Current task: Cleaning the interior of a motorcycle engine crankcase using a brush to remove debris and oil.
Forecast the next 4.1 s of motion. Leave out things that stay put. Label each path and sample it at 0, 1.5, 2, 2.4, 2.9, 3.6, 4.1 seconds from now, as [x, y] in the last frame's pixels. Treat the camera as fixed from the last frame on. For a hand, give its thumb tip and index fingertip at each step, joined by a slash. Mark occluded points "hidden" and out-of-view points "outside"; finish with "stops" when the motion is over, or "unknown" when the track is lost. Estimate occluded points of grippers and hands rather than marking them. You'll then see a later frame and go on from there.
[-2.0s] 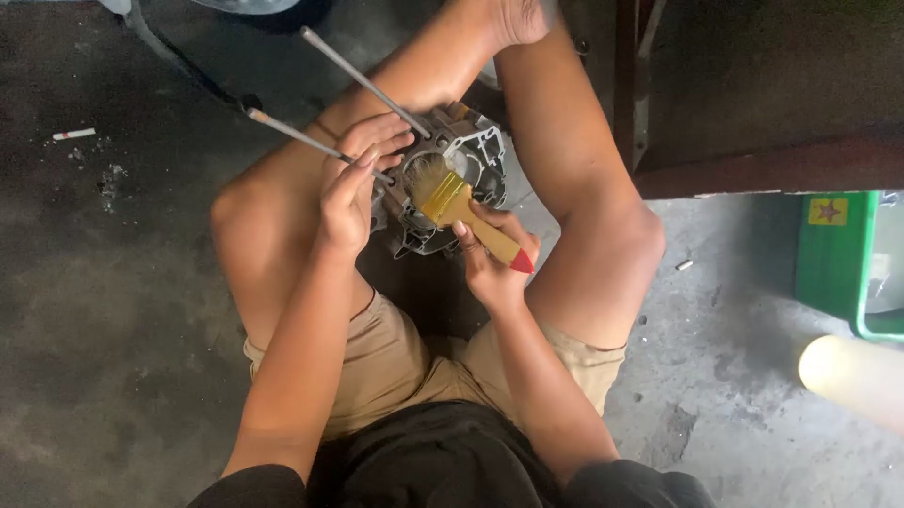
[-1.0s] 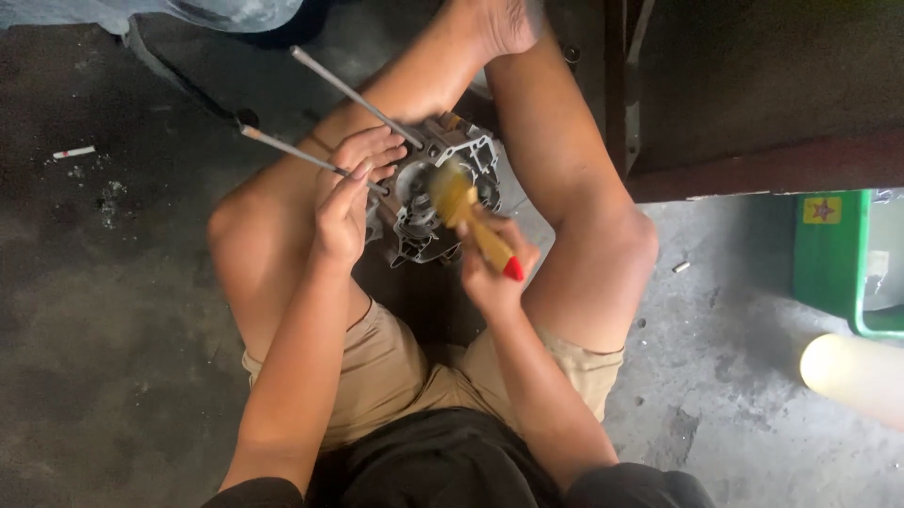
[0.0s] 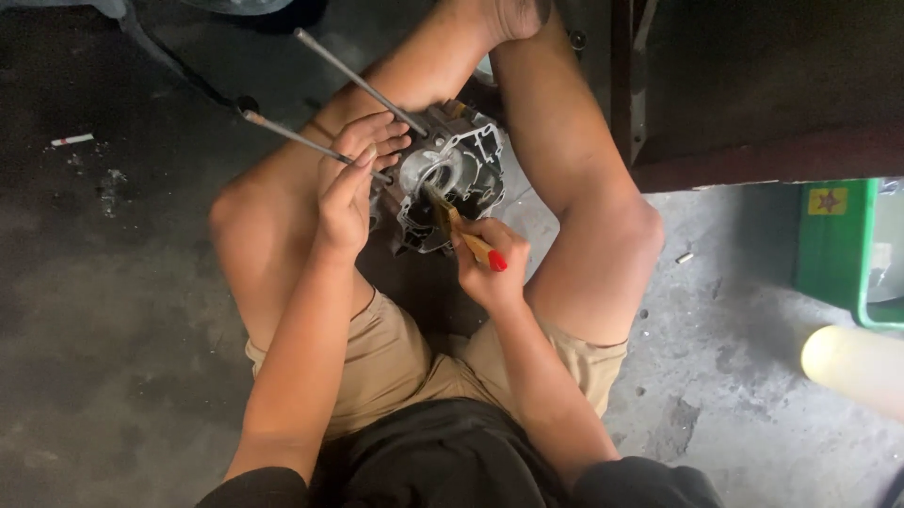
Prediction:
wooden paintbrush with red-tipped handle: [459, 226] [457, 219] [474, 222] [494, 206] [434, 226] [489, 197] [494, 189]
right hand: [459, 233]/[462, 234] [453, 226]/[451, 237] [473, 217]/[474, 221] [494, 204]/[496, 204] [438, 237]/[426, 248] [485, 201]/[504, 196] [490, 192]/[508, 189]

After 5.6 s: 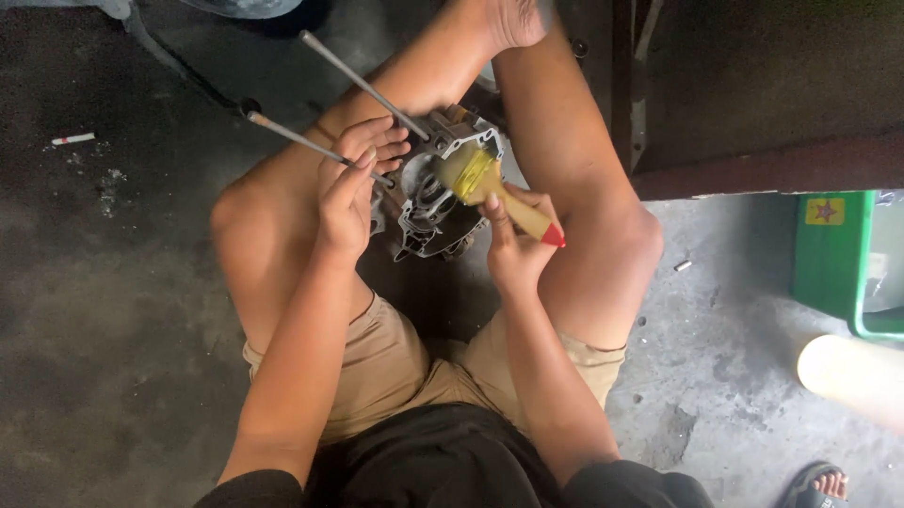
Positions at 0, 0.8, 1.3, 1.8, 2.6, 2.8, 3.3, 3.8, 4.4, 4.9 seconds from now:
wooden paintbrush with red-tipped handle: [493, 190] [472, 209] [463, 233] [462, 237] [470, 230] [481, 226] [480, 222] [489, 224] [479, 223] [478, 223]
right hand: [491, 191]/[505, 188] [469, 215]/[478, 207] [466, 238]/[464, 234] [470, 243]/[469, 241] [473, 239]/[473, 234] [478, 234]/[478, 222] [481, 221]/[483, 215] [483, 223]/[481, 219] [477, 221]/[476, 215] [485, 226]/[484, 218]

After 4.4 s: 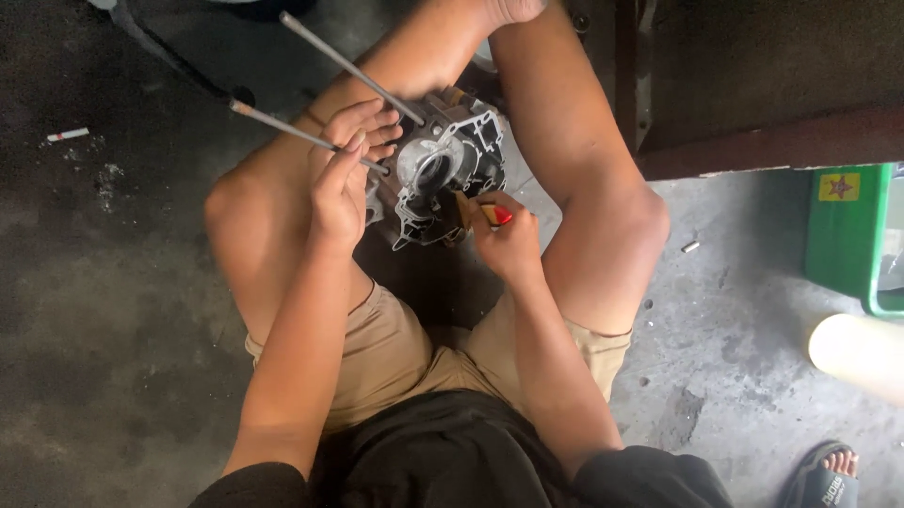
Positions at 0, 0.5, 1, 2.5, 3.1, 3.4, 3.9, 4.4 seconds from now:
wooden paintbrush with red-tipped handle: [475, 210] [473, 209] [475, 212] [471, 223] [479, 218] [488, 202] [465, 226] [466, 204]
right hand: [472, 208]/[471, 202] [480, 212]/[479, 205] [492, 210]/[488, 202] [481, 238]/[484, 222] [496, 231]/[500, 215] [503, 220]/[505, 190] [475, 237]/[481, 212] [481, 222]/[485, 182]

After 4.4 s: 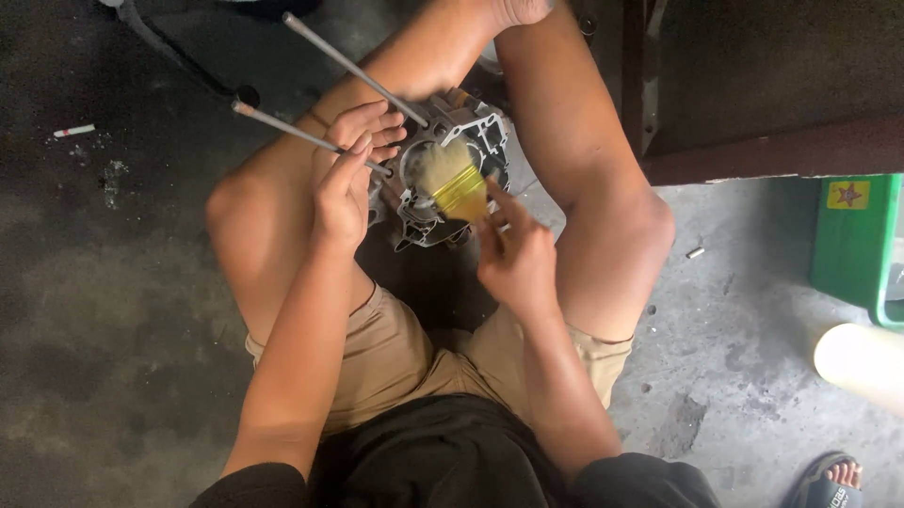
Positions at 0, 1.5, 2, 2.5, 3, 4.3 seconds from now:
wooden paintbrush with red-tipped handle: [470, 206] [488, 189] [459, 214] [484, 202] [486, 201] [473, 199]
right hand: [485, 225]/[490, 184] [498, 200]/[502, 179] [473, 228]/[471, 200] [497, 210]/[494, 200] [493, 218]/[500, 199] [476, 215]/[477, 202]

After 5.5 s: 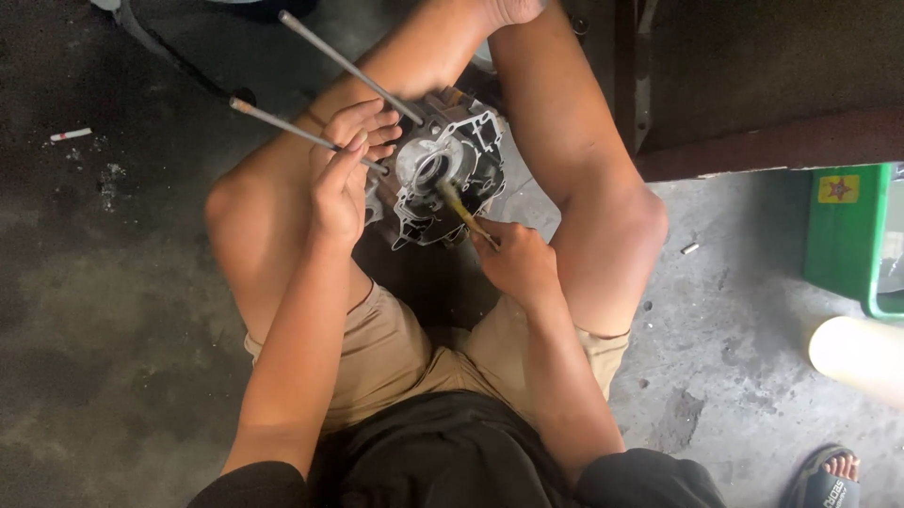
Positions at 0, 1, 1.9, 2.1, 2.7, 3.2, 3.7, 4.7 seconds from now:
wooden paintbrush with red-tipped handle: [468, 219] [457, 210] [448, 226] [446, 225] [465, 224] [494, 198] [473, 193] [467, 202]
right hand: [479, 240]/[480, 228] [476, 217]/[462, 208] [464, 232]/[450, 229] [458, 244]/[454, 230] [479, 242]/[473, 227] [500, 222]/[516, 191] [481, 212]/[481, 196] [465, 226]/[481, 208]

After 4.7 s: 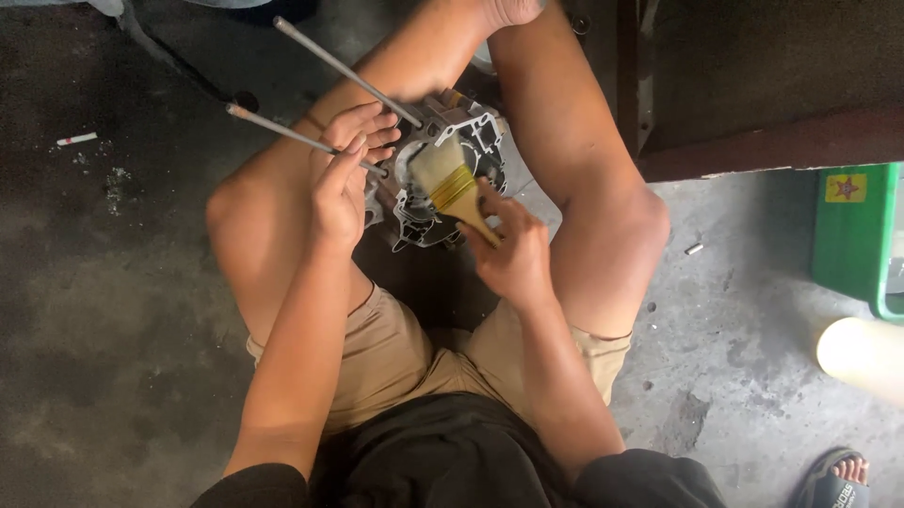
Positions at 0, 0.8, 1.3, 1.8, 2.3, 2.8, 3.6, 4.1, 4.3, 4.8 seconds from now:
wooden paintbrush with red-tipped handle: [465, 203] [455, 230] [465, 225] [489, 205] [481, 192] [461, 199] [450, 216] [447, 226] [456, 228] [465, 223]
right hand: [464, 227]/[479, 209] [469, 251]/[457, 239] [478, 237]/[485, 225] [497, 227]/[508, 215] [488, 208]/[501, 196] [466, 220]/[476, 195] [455, 243]/[466, 214] [464, 237]/[460, 229] [473, 243]/[468, 236] [480, 240]/[476, 232]

